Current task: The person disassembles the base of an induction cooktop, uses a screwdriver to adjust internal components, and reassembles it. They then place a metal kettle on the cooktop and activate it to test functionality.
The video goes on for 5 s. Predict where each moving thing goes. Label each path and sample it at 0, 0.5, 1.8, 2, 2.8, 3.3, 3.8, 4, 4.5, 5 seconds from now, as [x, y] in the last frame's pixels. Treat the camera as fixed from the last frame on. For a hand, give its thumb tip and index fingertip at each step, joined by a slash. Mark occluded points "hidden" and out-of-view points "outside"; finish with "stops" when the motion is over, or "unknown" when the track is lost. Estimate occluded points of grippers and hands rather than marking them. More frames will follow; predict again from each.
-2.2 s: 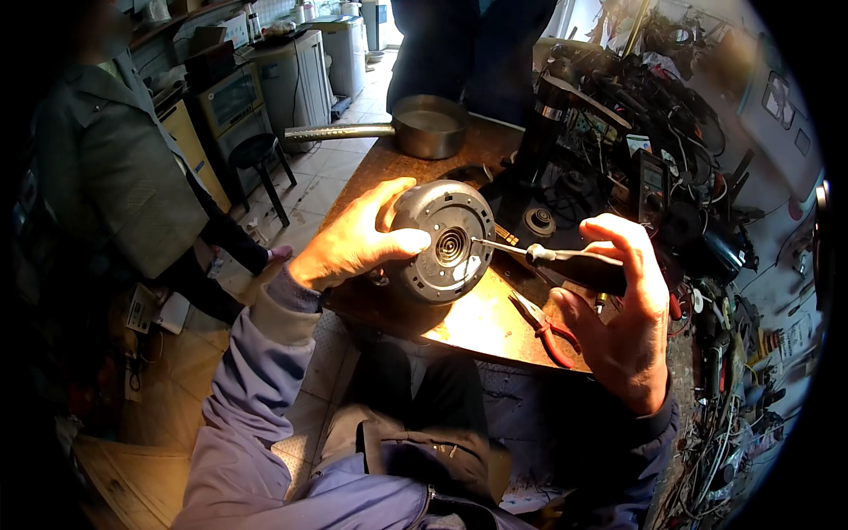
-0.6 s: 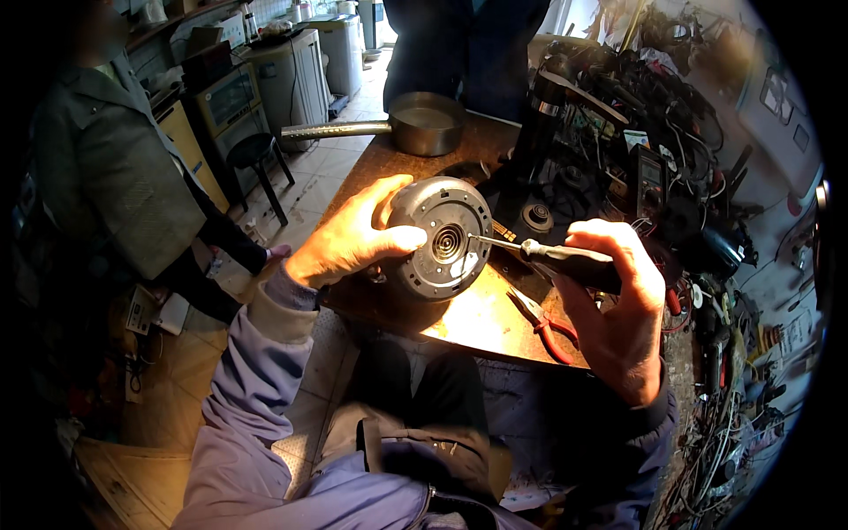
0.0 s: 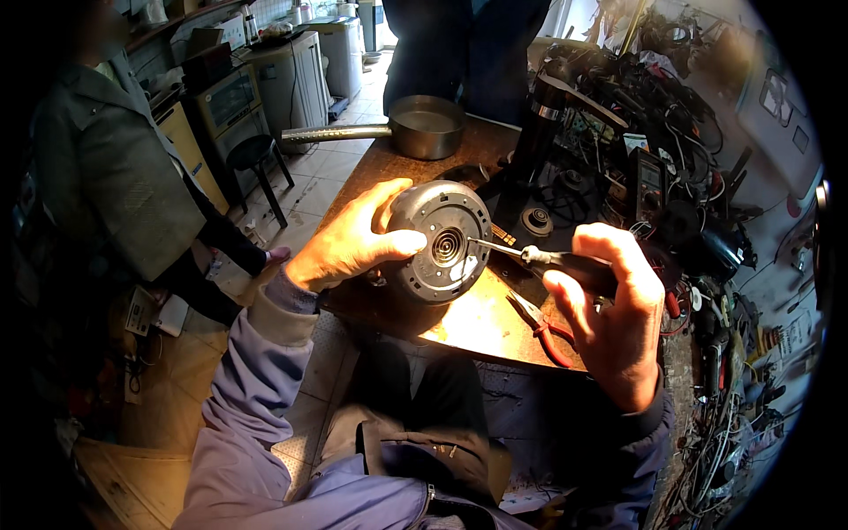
black-handled screwdriver: [556, 262] [555, 263] [549, 261] [548, 261] [543, 262] [520, 277] [516, 269] [533, 250] [541, 240] [520, 265]
right hand: [555, 277]/[581, 245] [555, 274]/[578, 253] [550, 273]/[574, 249] [551, 273]/[575, 252] [546, 285]/[563, 261] [525, 300]/[540, 276] [535, 303]/[534, 294] [547, 275]/[553, 250] [556, 251]/[567, 223] [528, 285]/[551, 253]

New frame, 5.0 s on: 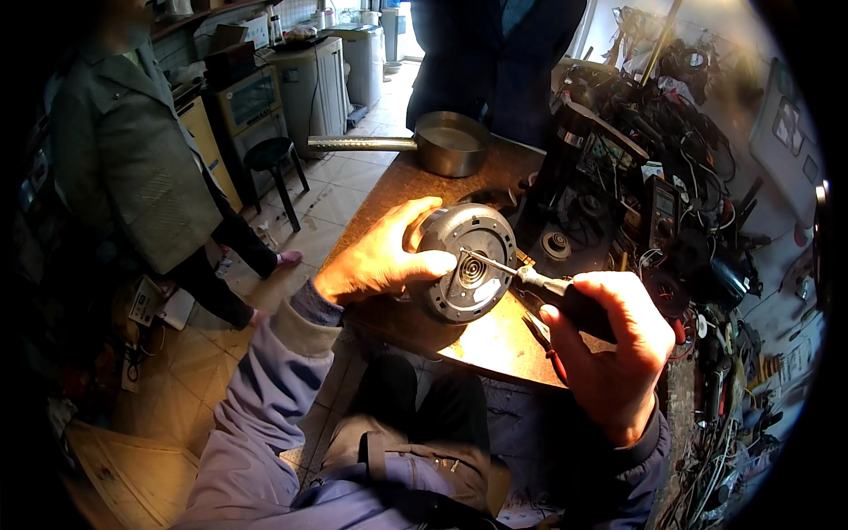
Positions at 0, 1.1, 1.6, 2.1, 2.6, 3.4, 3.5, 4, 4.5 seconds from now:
stainless steel kettle: [461, 261] [467, 262] [457, 272] [469, 292] [486, 305] [679, 306] [680, 314] [682, 320] [663, 309]
black-handled screwdriver: [550, 290] [642, 297] hidden hidden hidden hidden hidden hidden hidden
black induction cooktop with faucet: [570, 231] [570, 231] [570, 231] [570, 231] [570, 231] [570, 231] [563, 231] [526, 223] [455, 243]
left hand: [451, 264]/[439, 209] [454, 264]/[446, 203] [447, 302]/[436, 209] [471, 346]/[494, 301] [422, 382]/[430, 339] [573, 181]/[539, 164] [570, 174]/[551, 172] [519, 155]/[515, 148] [419, 157]/[424, 140]
right hand: [556, 309]/[581, 281] [645, 315]/[658, 296] [614, 319]/[627, 302] [540, 270]/[571, 238] [537, 333]/[542, 339] [712, 343]/[707, 342] [713, 351]/[708, 351] [710, 358]/[707, 360] [701, 349]/[694, 347]

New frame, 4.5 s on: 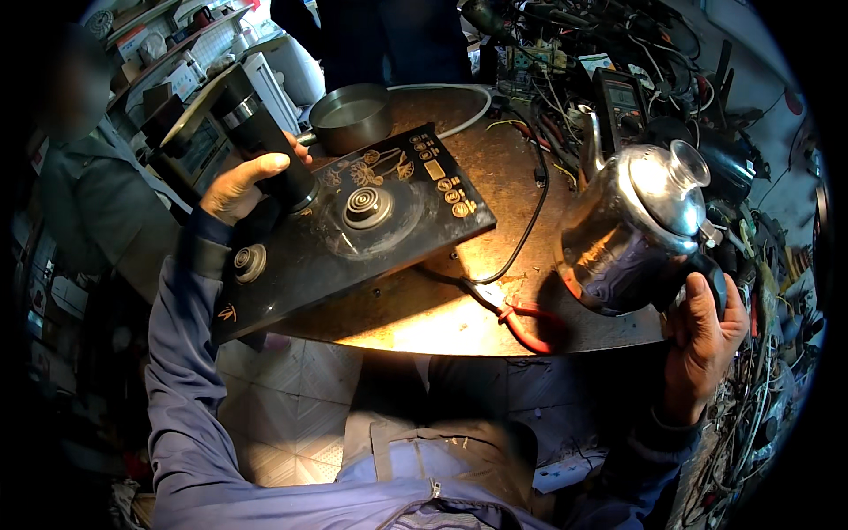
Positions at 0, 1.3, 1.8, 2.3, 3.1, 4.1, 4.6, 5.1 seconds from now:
stainless steel kettle: [632, 231] [488, 197] [513, 162] [560, 149] [408, 210] [454, 200] [464, 200] [463, 197]
black induction cooktop with faucet: [334, 232] [297, 252] [349, 275] [376, 263] [384, 249] stops
left hand: [281, 159]/[296, 136] [224, 190]/[248, 160] [322, 212]/[338, 176] [364, 194]/[368, 153] [301, 235]/[291, 209] [317, 231]/[315, 214] [314, 237]/[312, 220] [311, 236]/[312, 220]
right hand: [698, 275]/[690, 273] [534, 204]/[537, 208] [549, 170]/[552, 175] [604, 168]/[607, 173] [427, 246]/[446, 242] [481, 243]/[492, 233] [464, 262]/[482, 248] [448, 266]/[464, 252]

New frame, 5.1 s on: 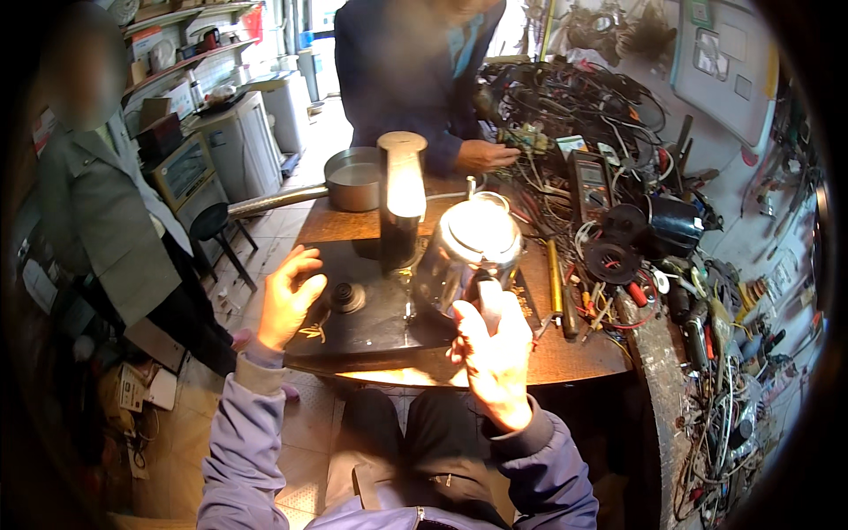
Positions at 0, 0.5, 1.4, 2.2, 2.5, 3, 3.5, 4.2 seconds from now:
stainless steel kettle: [472, 258] [468, 262] [463, 258] [463, 258] [463, 258] [463, 258] [464, 291] [449, 290]
black induction cooktop with faucet: [391, 297] [391, 297] [396, 288] [389, 286] [384, 285] [394, 288] [409, 295] [426, 305]
red-handled pliers: [517, 349] [517, 349] [517, 349] [561, 339] [571, 332] [579, 340] stops
left hand: [322, 282]/[321, 268] [321, 268]/[321, 260] [300, 278]/[298, 257] [291, 260]/[299, 253] [289, 256]/[299, 261] [301, 249]/[302, 264] [342, 225]/[342, 237] [367, 199]/[362, 199]
right hand: [460, 312]/[470, 301] [487, 302]/[491, 287] [527, 291]/[527, 296] [537, 369]/[545, 364] [561, 351]/[569, 336] [508, 341]/[523, 324] [468, 413]/[497, 378] [420, 433]/[442, 399]

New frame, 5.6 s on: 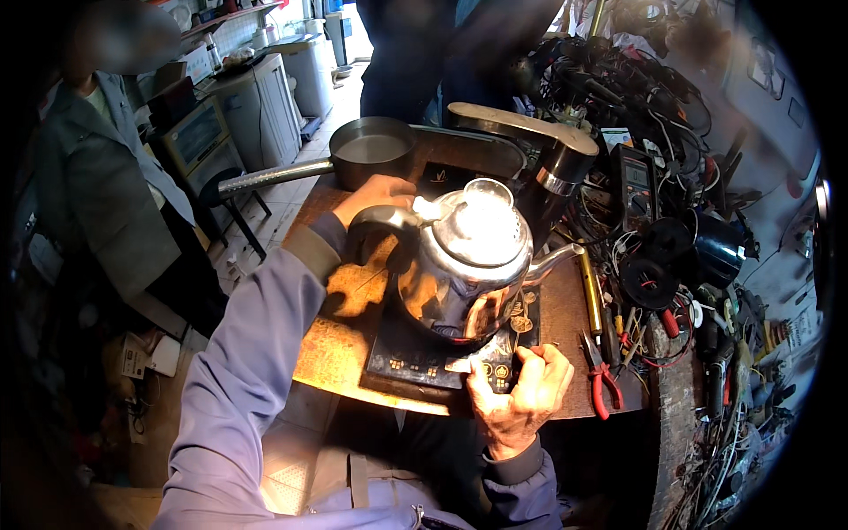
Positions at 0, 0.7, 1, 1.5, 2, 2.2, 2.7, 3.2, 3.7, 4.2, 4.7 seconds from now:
white flexible hose: [464, 134] [464, 134] [464, 134] [464, 134] [466, 123] [456, 122] [447, 49] [438, 130] stops
left hand: [412, 198]/[415, 190] [281, 185]/[281, 160] [306, 169]/[304, 146] [386, 194]/[384, 195] [382, 212]/[380, 209] [379, 214]/[377, 210] [382, 207]/[379, 204] [352, 168]/[346, 174] [308, 304]/[312, 297] [347, 318]/[352, 331] [365, 333]/[346, 355]
right hand: [476, 362]/[524, 353] [540, 361]/[549, 353] [540, 361]/[546, 352] [560, 189]/[563, 185] [524, 174]/[532, 167] [519, 172]/[528, 164] [519, 147]/[530, 144] [599, 172]/[595, 165] [576, 361]/[582, 349] [562, 380]/[562, 366] [576, 389]/[567, 386]

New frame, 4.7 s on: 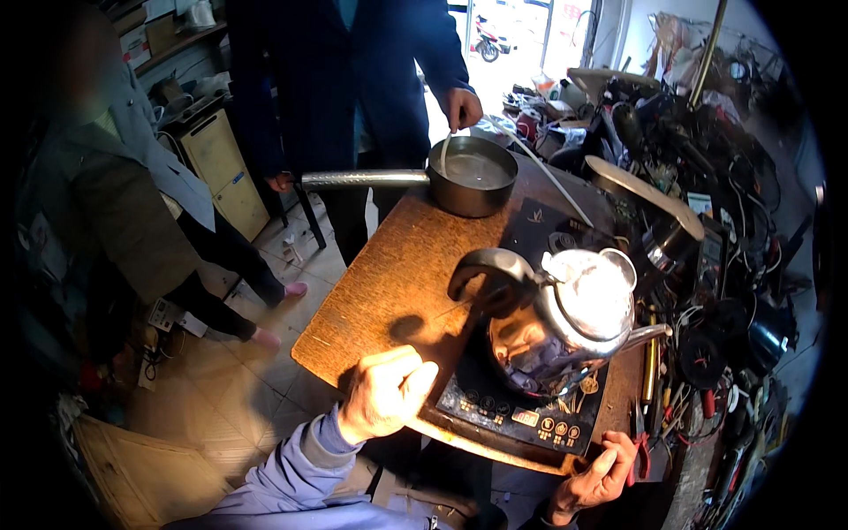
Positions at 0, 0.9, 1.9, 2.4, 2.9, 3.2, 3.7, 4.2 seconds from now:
left hand: [431, 367]/[406, 384] [451, 365]/[433, 374] [409, 355]/[388, 373] [408, 357]/[387, 376] [410, 362]/[389, 378] [413, 364]/[395, 379] [408, 360]/[387, 379] [402, 355]/[382, 376]
right hand: [612, 452]/[605, 447] [601, 428]/[619, 417] [524, 464]/[583, 431] [543, 461]/[595, 432] [522, 459]/[577, 425] [526, 462]/[599, 425] [570, 469]/[613, 436] [566, 462]/[595, 441]

